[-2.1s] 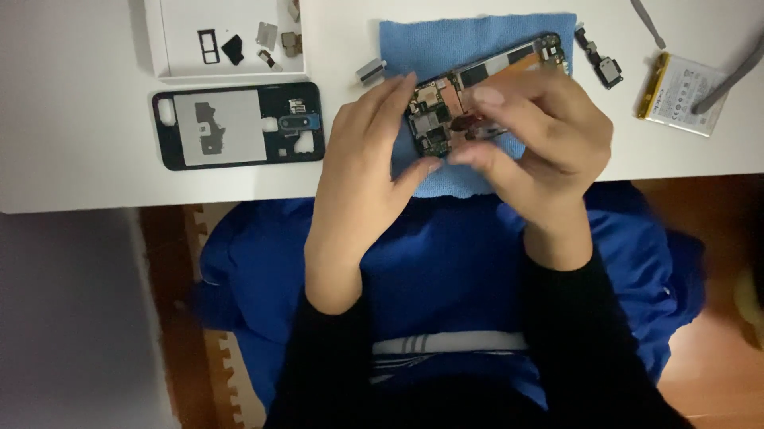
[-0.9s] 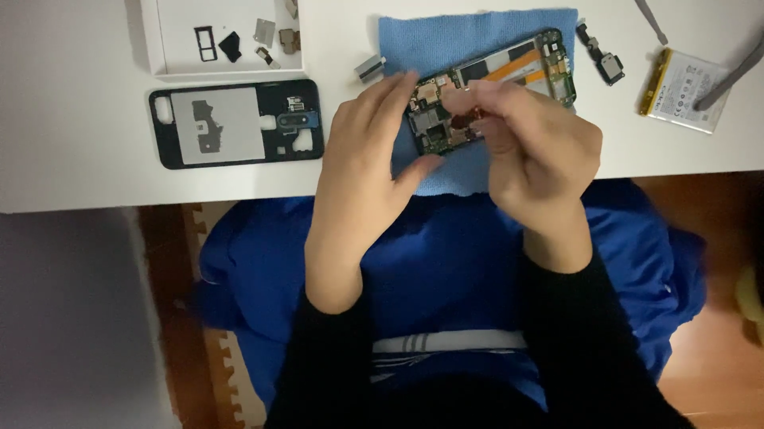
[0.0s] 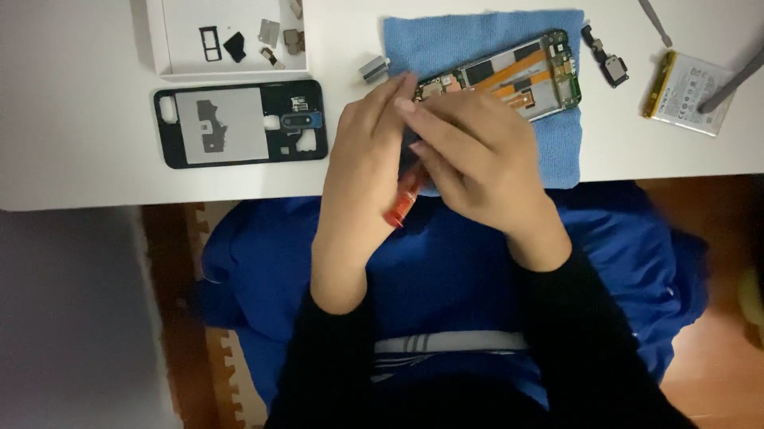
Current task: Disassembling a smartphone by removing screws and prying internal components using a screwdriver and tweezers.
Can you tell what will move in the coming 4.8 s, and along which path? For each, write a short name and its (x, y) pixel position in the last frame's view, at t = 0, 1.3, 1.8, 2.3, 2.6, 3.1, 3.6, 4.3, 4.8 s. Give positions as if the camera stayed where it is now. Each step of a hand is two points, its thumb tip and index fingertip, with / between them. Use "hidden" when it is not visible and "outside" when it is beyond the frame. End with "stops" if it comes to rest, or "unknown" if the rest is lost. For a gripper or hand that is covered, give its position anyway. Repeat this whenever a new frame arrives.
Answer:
red precision screwdriver: (408, 191) (483, 202) (500, 181) (531, 91) (531, 86) (528, 85) (524, 91) (469, 104) (475, 88)
left hand: (420, 141)/(417, 77) (511, 223)/(516, 172) (486, 185)/(471, 177) (451, 142)/(434, 77) stops
right hand: (417, 136)/(401, 101) (545, 90)/(553, 74) (462, 188)/(486, 164) (567, 85)/(565, 54) (561, 73)/(561, 44) (556, 74)/(557, 48) (547, 83)/(549, 55) (477, 81)/(471, 26) (450, 100)/(457, 36)

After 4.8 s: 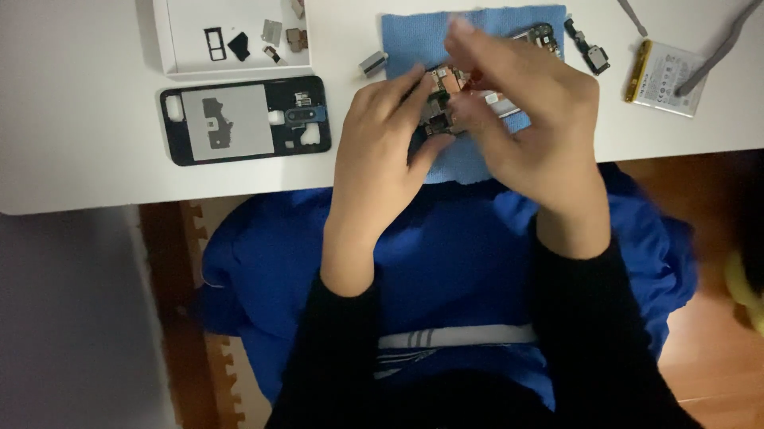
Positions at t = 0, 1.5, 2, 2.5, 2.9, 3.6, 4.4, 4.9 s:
red precision screwdriver: (473, 81) (479, 88) (486, 85) (481, 90) (471, 98) (462, 95) (474, 84) (481, 75)
left hand: (448, 136)/(430, 78) (442, 136)/(429, 78) (443, 137)/(429, 79) (441, 140)/(430, 80) (437, 138)/(430, 80) (438, 137)/(430, 80) (441, 138)/(426, 79) (441, 139)/(417, 56)
right hand: (448, 95)/(457, 31) (439, 92)/(471, 22) (457, 95)/(486, 21) (457, 85)/(503, 65) (447, 104)/(490, 73) (432, 108)/(473, 70) (460, 94)/(493, 59) (461, 90)/(502, 42)

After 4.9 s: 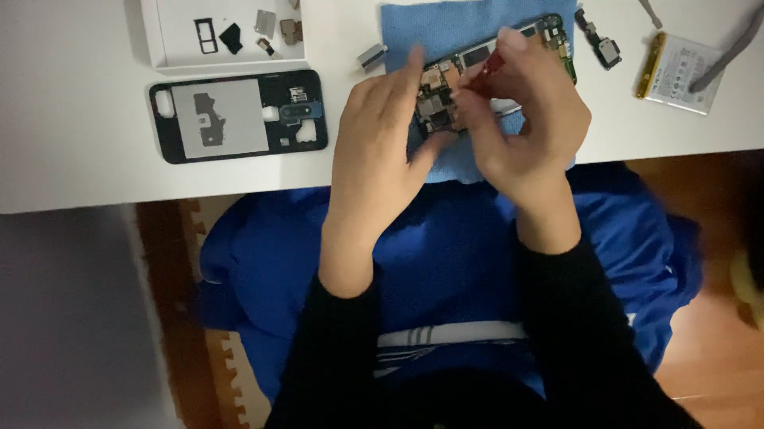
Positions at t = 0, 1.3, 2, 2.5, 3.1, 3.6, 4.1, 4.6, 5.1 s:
red precision screwdriver: (487, 69) (507, 46) (565, 45) (643, 66) (625, 66) (602, 71) (601, 69) (613, 66) (658, 74)
left hand: (444, 136)/(419, 50) (448, 137)/(418, 49) (451, 137)/(424, 55) (450, 119)/(443, 116) (442, 110)/(441, 119) (433, 115)/(440, 114) (436, 110)/(444, 108) (440, 109)/(441, 110) (441, 94)/(438, 96)
right hand: (465, 86)/(509, 34) (470, 75)/(562, 3) (530, 59)/outside (609, 76)/(745, 11) (596, 68)/(715, 1) (573, 74)/(676, 2) (573, 75)/outside (591, 74)/outside (651, 69)/(738, 10)

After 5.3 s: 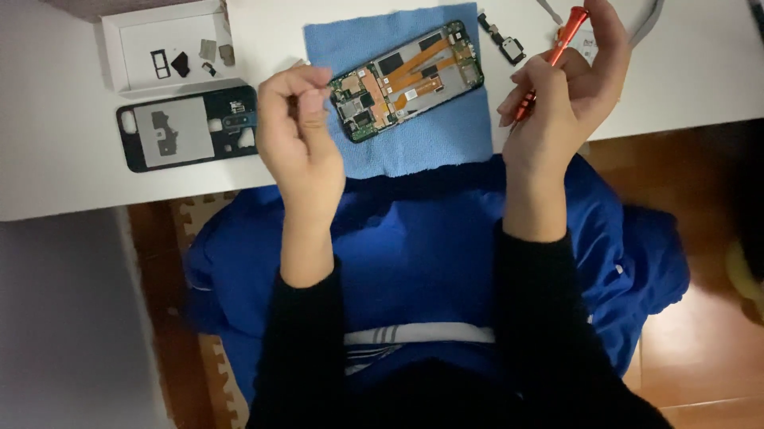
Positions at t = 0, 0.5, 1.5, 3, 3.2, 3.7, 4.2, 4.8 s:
red precision screwdriver: (550, 62) (545, 65) (556, 74) (424, 121) (425, 121) (426, 119) (445, 115) (448, 115)
left hand: (316, 90)/(318, 82) (304, 93)/(298, 88) (305, 92)/(297, 87) (316, 95)/(308, 88) (323, 94)/(316, 90) (329, 93)/(324, 87) outside outside
right hand: (544, 59)/outside (539, 62)/(591, 1) (562, 52)/(586, 12) (424, 124)/(419, 113) (426, 125)/(417, 112) (426, 122)/(422, 109) (446, 115)/(444, 108) (452, 119)/(449, 109)

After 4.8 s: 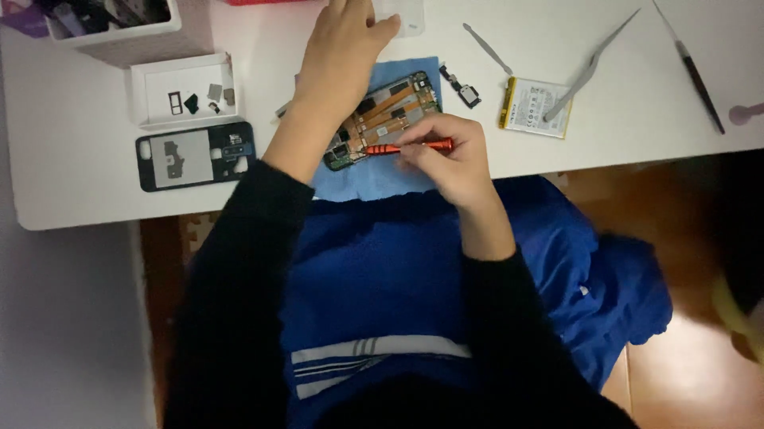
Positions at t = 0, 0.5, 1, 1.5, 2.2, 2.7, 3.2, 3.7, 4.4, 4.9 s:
red precision screwdriver: (403, 148) (458, 34) (372, 15) (372, 21) outside (388, 12) (388, 32) (377, 82) (381, 92) (381, 97)
black phone back frame: (196, 156) (196, 156) (196, 156) (196, 156) (196, 156) (196, 156) (233, 156) (219, 163) (227, 172) (239, 159)
small clear plastic box: (396, 14) (395, 28) (396, 16) (400, 13) (379, 26) (375, 34) (367, 33) (356, 32) stops
left hand: (392, 29)/(383, 24) (369, 39)/(382, 7) (356, 34)/outside (360, 37)/(360, 4) (372, 35)/outside (346, 93)/(332, 60) (234, 183)/(170, 147) (227, 201)/(187, 164) (218, 198)/(194, 178) (208, 194)/(216, 198)
right hand: (408, 151)/(403, 143) (436, 62)/(426, 52) (376, 45)/(384, 46) (387, 49)/(391, 49) (395, 17)/(391, 5) (398, 37)/(393, 34) (398, 55)/(389, 44) (360, 118)/(347, 78) (374, 107)/(357, 75) (378, 109)/(357, 78)

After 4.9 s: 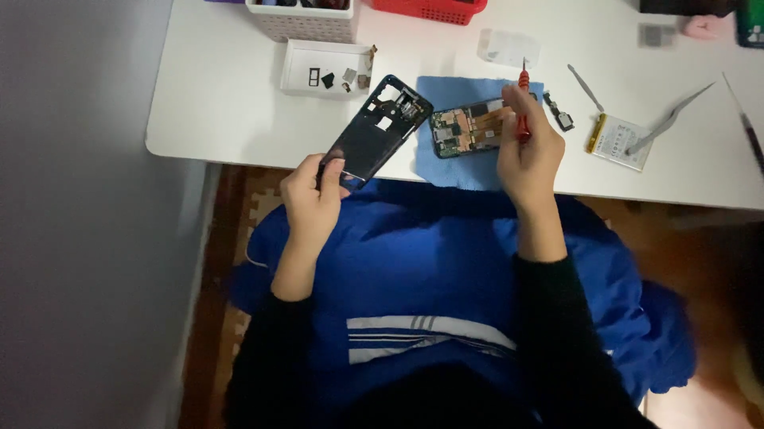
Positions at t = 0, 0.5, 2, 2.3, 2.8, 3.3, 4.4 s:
red precision screwdriver: (523, 102) (519, 112) (534, 112) (659, 137) (547, 161) (589, 117) (672, 116)
black phone back frame: (375, 132) (396, 142) (334, 144) (330, 131) stops
left hand: (340, 157)/(343, 163) (367, 167)/(369, 169) (301, 138)/(294, 125) (293, 119)/(283, 112) (452, 156)/(447, 112) (453, 158)/(443, 112) (452, 162)/(440, 103)
right hand: (511, 113)/(512, 82) (505, 112)/(516, 82) (523, 112)/(527, 87) (719, 172)/(677, 105) (573, 127)/(531, 154) (624, 121)/(594, 108) (688, 145)/(672, 112)

